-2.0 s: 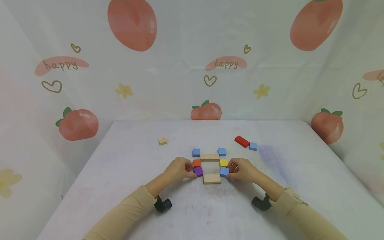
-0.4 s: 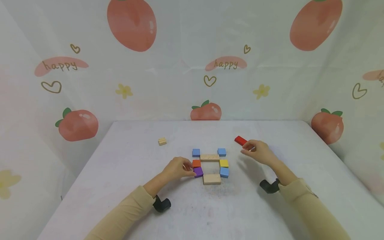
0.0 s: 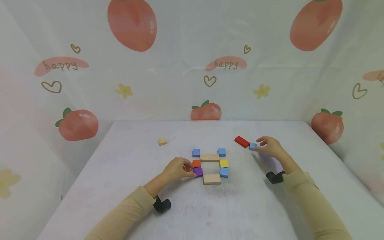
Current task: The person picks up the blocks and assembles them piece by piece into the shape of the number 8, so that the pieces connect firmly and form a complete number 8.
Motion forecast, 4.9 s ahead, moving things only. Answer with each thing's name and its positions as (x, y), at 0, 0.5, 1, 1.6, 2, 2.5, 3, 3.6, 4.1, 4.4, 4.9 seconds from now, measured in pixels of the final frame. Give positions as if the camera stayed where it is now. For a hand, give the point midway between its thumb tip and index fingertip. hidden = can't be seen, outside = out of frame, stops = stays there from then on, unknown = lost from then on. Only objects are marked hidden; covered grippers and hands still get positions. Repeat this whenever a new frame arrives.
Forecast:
small light blue block: (253, 147) (253, 146) (253, 146) (248, 141) (238, 140) (228, 141) (223, 142) (221, 144) stops
right hand: (255, 146) (254, 148) (254, 148) (248, 143) (239, 142) (226, 143) (222, 143) (220, 145) stops

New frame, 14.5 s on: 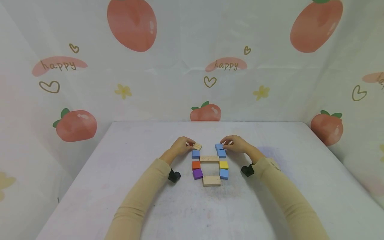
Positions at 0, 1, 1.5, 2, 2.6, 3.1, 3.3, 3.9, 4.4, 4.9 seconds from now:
red rectangular block: hidden hidden (241, 143) (241, 143) (241, 143) (240, 142) (240, 142) (235, 139) (229, 138) (223, 137)
right hand: (221, 146) (225, 144) (236, 140) (243, 141) (243, 144) (243, 145) (243, 144) (236, 141) (231, 140) (224, 138)

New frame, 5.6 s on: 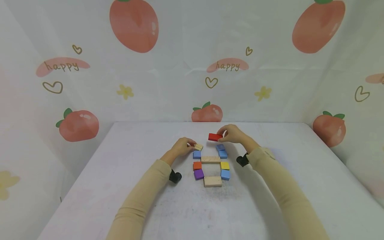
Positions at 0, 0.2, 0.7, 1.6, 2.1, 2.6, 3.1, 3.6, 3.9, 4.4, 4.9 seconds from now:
red rectangular block: (215, 137) (214, 137) (210, 139) (209, 141) stops
right hand: (216, 139) (214, 139) (211, 140) (209, 142) (209, 143) (209, 143) (210, 144) (209, 144) (209, 144) (212, 141) (218, 146)

